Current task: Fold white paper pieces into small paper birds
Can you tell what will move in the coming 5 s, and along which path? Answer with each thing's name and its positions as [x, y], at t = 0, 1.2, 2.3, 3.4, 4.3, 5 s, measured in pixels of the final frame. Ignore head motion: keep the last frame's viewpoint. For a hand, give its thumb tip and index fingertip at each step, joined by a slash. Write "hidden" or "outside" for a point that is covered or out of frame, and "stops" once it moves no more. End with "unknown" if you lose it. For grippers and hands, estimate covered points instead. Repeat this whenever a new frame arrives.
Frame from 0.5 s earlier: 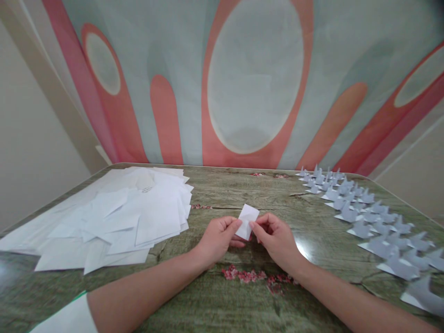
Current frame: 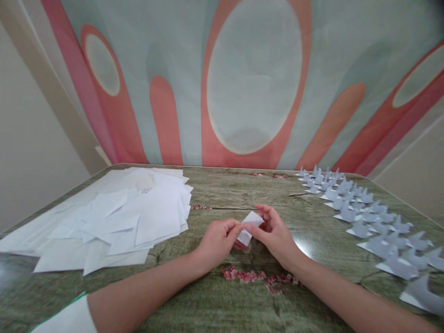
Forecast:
small folded white paper: [250, 227] [250, 233] [251, 229] [246, 219] stops
left hand: [246, 227]/[249, 236] [250, 231]/[249, 242] [248, 226]/[244, 234] [236, 214]/[236, 219] [243, 220]/[243, 226] [244, 220]/[242, 227]
right hand: [249, 226]/[255, 211] [254, 217]/[252, 225] [255, 215]/[255, 223] [257, 214]/[254, 222] [251, 220]/[256, 233] [251, 220]/[255, 233]

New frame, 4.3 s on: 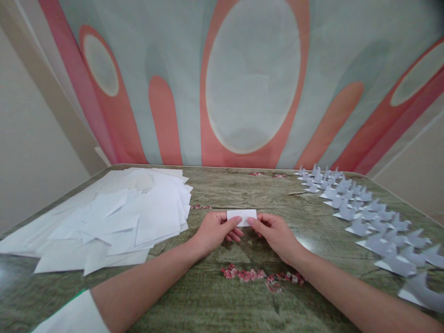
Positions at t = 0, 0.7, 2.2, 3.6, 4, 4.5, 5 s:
small folded white paper: [242, 217] [242, 217] [248, 228] [245, 223] stops
left hand: [242, 219]/[242, 226] [243, 219]/[241, 226] [247, 231]/[241, 241] [244, 224]/[240, 234] [245, 227]/[240, 237] stops
right hand: [250, 219]/[256, 232] [251, 219]/[254, 232] [248, 229]/[248, 233] [253, 217]/[253, 228] [251, 223]/[249, 228] stops

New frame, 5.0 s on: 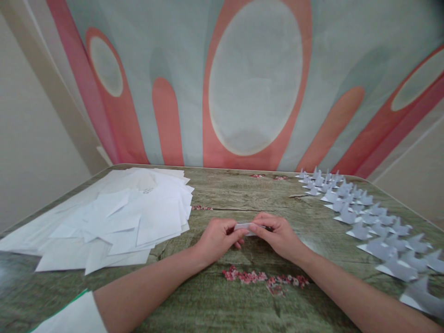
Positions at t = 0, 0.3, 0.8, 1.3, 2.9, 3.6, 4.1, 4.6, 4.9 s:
small folded white paper: [246, 228] [245, 229] [248, 230] [248, 231] [254, 217] [252, 218] [252, 218] [253, 218] [248, 225]
left hand: [247, 231]/[242, 241] [250, 232]/[247, 229] [248, 229]/[247, 233] [248, 234]/[246, 232] [231, 208]/[230, 212] unknown
right hand: [252, 227]/[249, 234] [251, 231]/[248, 239] [251, 233]/[250, 240] [252, 232]/[250, 237] [260, 216]/[256, 222] [258, 216]/[255, 222] [258, 216]/[254, 219] [257, 216]/[255, 222] [253, 224]/[250, 230]

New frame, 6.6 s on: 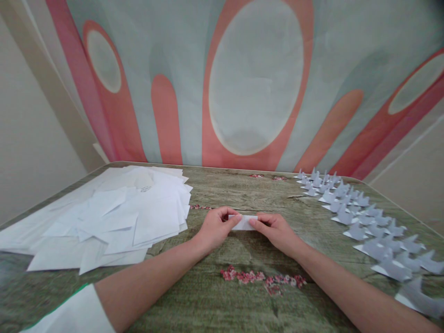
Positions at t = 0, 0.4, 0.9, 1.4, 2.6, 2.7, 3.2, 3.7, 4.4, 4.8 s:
left hand: [241, 217]/[240, 219] [239, 213]/[239, 216] [239, 213]/[240, 216] [242, 218]/[244, 215] [240, 214]/[240, 206] stops
right hand: [251, 222]/[253, 233] [255, 217]/[256, 228] [257, 214]/[257, 226] [255, 216]/[256, 227] [254, 222]/[254, 214] stops

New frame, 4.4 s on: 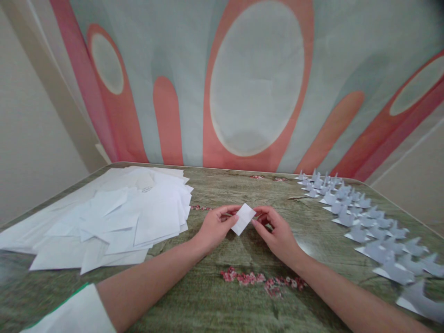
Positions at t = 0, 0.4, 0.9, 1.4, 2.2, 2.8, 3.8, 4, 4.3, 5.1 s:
small folded white paper: [243, 219] [243, 219] [243, 220] [243, 222] [242, 223] [242, 223] [241, 223] [244, 223] [246, 224] [249, 231]
left hand: [242, 218]/[243, 208] [241, 217]/[243, 209] [243, 220]/[246, 209] [243, 220]/[246, 211] [240, 222]/[244, 213] [240, 222]/[244, 213] [241, 220]/[245, 213] [243, 225]/[250, 214] [245, 230]/[254, 217] [252, 238]/[255, 225]
right hand: [255, 222]/[253, 213] [255, 222]/[253, 214] [255, 223]/[253, 214] [254, 223]/[253, 216] [254, 223]/[255, 223] [253, 224]/[254, 224] stops

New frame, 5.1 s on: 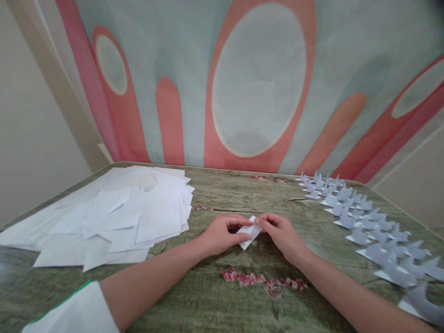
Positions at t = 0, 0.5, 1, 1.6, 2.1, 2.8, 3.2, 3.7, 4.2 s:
left hand: [253, 239]/[255, 226] [245, 223]/[248, 216] [245, 224]/[248, 216] [247, 223]/[249, 214] [244, 222]/[248, 215] [244, 222]/[245, 213] [246, 222]/[247, 216] stops
right hand: [256, 219]/[256, 227] [255, 227]/[254, 219] [257, 227]/[253, 222] [258, 223]/[254, 219] [258, 224]/[254, 220] [256, 228]/[251, 221] [256, 226]/[250, 222] stops

